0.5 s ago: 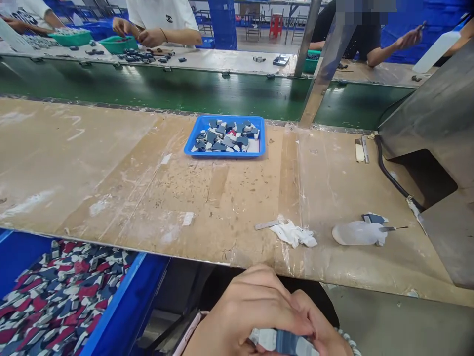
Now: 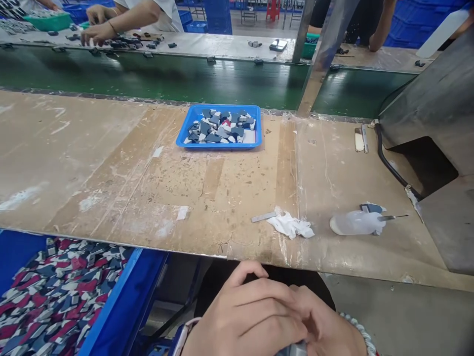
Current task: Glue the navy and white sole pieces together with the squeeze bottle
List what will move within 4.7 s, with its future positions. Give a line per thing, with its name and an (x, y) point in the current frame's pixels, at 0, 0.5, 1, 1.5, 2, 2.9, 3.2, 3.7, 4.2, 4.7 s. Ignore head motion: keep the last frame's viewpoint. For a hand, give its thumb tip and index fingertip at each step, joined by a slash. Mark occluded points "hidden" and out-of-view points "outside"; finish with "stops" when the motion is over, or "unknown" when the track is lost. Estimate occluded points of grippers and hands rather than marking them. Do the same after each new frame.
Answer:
navy and white sole piece: (293, 350) (294, 342) (296, 329) (295, 336) (284, 317) (289, 332) (287, 318) (285, 314) (286, 322) (288, 326)
left hand: (298, 350)/(315, 339) outside/(319, 336) (318, 350)/(315, 322) outside/(313, 333) (315, 355)/(309, 321) outside/(310, 329) outside/(307, 321) (316, 351)/(307, 311) outside/(309, 320) outside/(310, 324)
right hand: outside/(293, 337) outside/(300, 339) (309, 348)/(286, 326) outside/(286, 321) (298, 327)/(279, 335) (304, 351)/(293, 328) (299, 332)/(279, 334) (297, 323)/(275, 329) (298, 337)/(291, 326) (301, 342)/(284, 325)

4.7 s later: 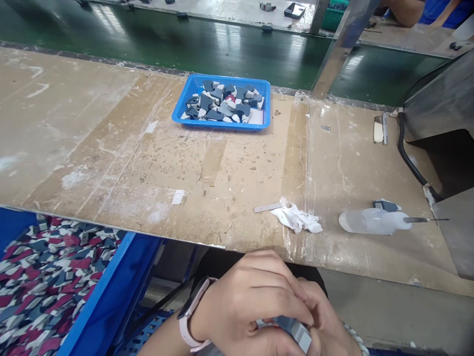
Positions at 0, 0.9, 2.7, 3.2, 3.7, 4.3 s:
navy and white sole piece: (387, 206) (387, 206) (387, 206) (387, 206) (387, 206) (369, 180)
translucent glue squeeze bottle: (370, 222) (370, 222) (370, 222) (370, 222) (354, 211) (401, 240)

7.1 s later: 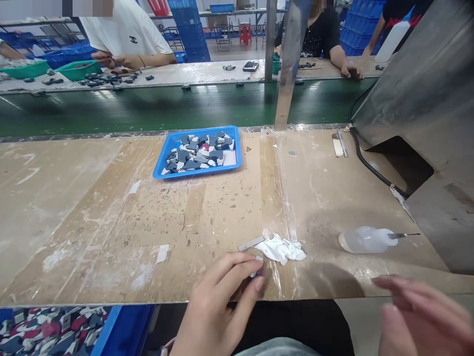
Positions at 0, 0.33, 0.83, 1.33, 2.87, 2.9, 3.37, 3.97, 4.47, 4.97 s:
navy and white sole piece: (253, 274) (258, 269) (264, 269) (267, 272) (268, 271) (268, 272) (270, 272) (269, 272) (274, 288) (275, 280)
translucent glue squeeze bottle: (367, 239) (365, 240) (358, 249) (348, 261) (353, 319) (352, 318) (356, 317) (361, 316) (368, 301) (374, 298)
left hand: (254, 278)/(264, 270) (255, 279)/(258, 265) (258, 284)/(263, 280) (254, 296)/(271, 285) (255, 288)/(270, 286) (255, 288)/(270, 286) (261, 291)/(272, 290) (260, 288)/(272, 289) (268, 308)/(281, 314) (273, 302)/(282, 300)

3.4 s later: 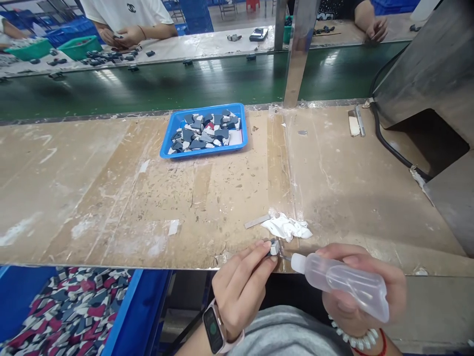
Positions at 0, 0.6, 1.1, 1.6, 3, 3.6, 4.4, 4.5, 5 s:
navy and white sole piece: (273, 247) (273, 247) (277, 261) (279, 254) (274, 243) (273, 241) (265, 243) (266, 244) (269, 276)
translucent glue squeeze bottle: (362, 285) (369, 284) (378, 271) (386, 268) (371, 263) (371, 265) (440, 263) (438, 254) (384, 232)
left hand: (265, 263)/(275, 262) (264, 261)/(276, 262) (271, 277)/(283, 283) (276, 273)/(285, 271) (266, 252)/(267, 266) (263, 245)/(263, 261) (263, 252)/(266, 239) (263, 254)/(266, 243) (277, 286)/(273, 275)

